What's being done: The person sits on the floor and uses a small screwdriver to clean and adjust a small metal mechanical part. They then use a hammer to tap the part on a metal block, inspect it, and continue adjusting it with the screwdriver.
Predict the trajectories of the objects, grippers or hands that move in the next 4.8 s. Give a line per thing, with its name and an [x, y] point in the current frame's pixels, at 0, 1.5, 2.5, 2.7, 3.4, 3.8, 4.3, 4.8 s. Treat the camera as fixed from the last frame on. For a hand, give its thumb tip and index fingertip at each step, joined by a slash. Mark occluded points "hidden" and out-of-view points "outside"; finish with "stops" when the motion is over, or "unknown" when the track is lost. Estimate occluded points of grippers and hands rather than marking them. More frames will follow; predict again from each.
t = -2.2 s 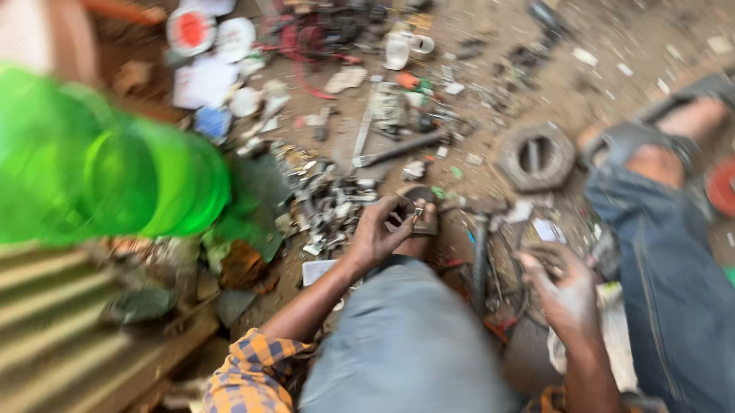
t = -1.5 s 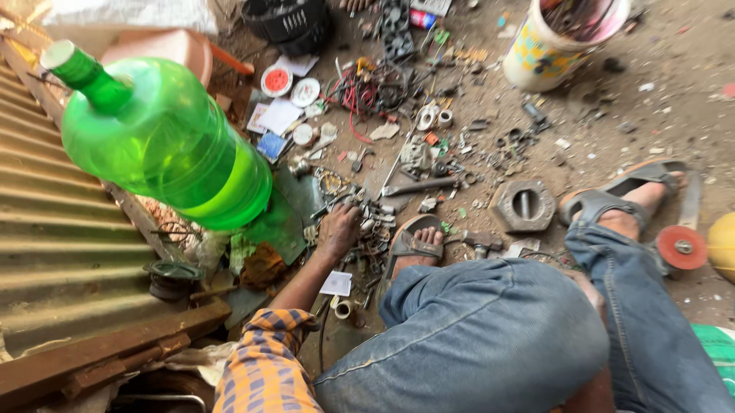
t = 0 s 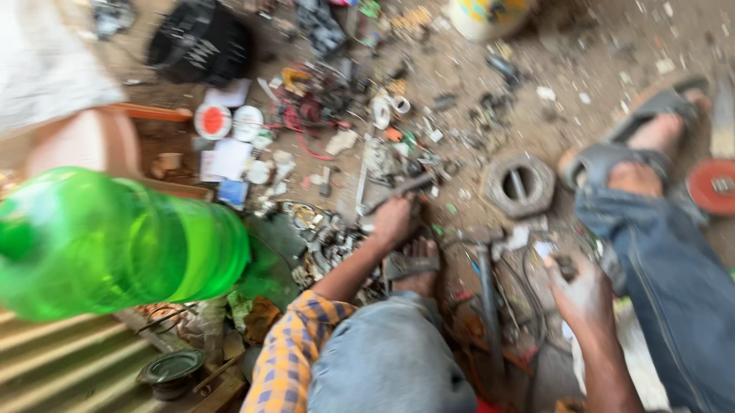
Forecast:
grey metal part with stem: hidden outside [641, 356] [635, 349] [649, 353] [633, 327] [640, 341] [647, 372]
small brass fitting: [565, 268] [727, 409] [671, 375] [658, 370] [703, 407] outside outside outside
left hand: [416, 214]/[412, 201] outside/[634, 403] [680, 405]/[611, 354] [676, 399]/[606, 344] [717, 394]/[640, 351] [682, 369]/[641, 339] [689, 387]/[667, 335] outside/[687, 365]
right hand: [547, 263]/[551, 259] [633, 385]/[657, 365] [595, 358]/[635, 321] [589, 353]/[642, 326] [625, 372]/[689, 364] outside outside outside

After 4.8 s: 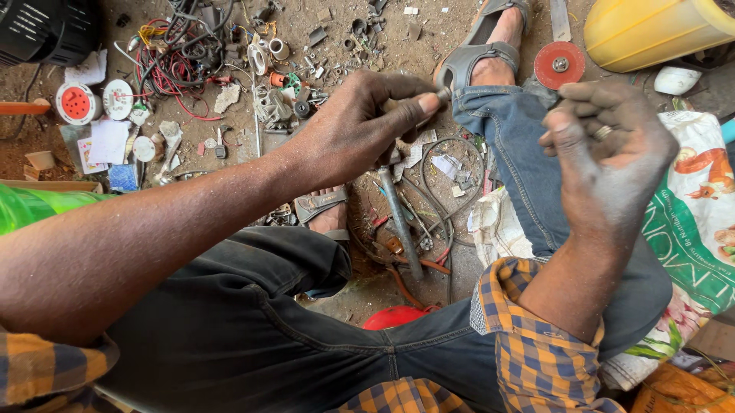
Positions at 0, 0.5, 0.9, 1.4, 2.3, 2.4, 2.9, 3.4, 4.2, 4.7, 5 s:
grey metal part with stem: [413, 104] [413, 112] [407, 111] [406, 95] [413, 85] [418, 83] [430, 85] [428, 84] [418, 93] [440, 81] [439, 78]
small brass fitting: [602, 133] [496, 122] hidden hidden hidden hidden hidden hidden hidden hidden hidden
left hand: [438, 104]/[446, 102] [433, 119]/[426, 132] [434, 116]/[430, 118] [429, 99]/[429, 86] [431, 96]/[441, 73] [436, 92]/[443, 70] [452, 90]/[454, 61] [449, 90]/[453, 70] [445, 97]/[448, 68] [462, 91]/[462, 75] [452, 92]/[455, 70]
right hand: [552, 109]/[573, 91] [465, 117]/[467, 114] [424, 185]/[423, 180] [402, 158]/[402, 150] [344, 138]/[347, 121] [399, 124]/[403, 109] [421, 171]/[425, 162] [420, 163]/[421, 155] [316, 189]/[317, 174] [467, 146]/[468, 139] [489, 146]/[484, 146]

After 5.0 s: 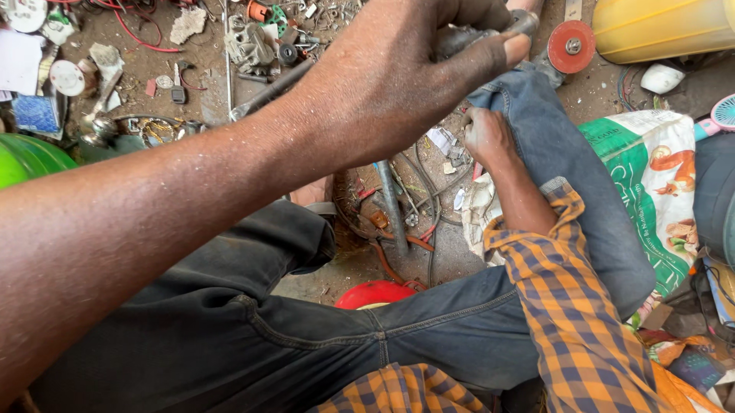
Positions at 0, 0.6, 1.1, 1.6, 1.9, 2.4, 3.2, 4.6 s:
grey metal part with stem: [480, 37] [487, 38] [478, 35] [481, 34] [479, 38] [472, 46] [486, 39] [472, 50]
left hand: [501, 57]/[496, 29] [529, 45]/[512, 18] [508, 53]/[492, 27] [511, 52]/[497, 25] [511, 55]/[500, 41] [507, 62]/[501, 34] [525, 48]/[509, 27] [512, 66]/[496, 48]
right hand: [471, 124]/[465, 124] [431, 138]/[438, 123] [428, 143]/[425, 138] [431, 135]/[429, 129] [428, 142]/[424, 130] [369, 97]/[369, 95] [453, 136]/[454, 135] [429, 148]/[434, 143]

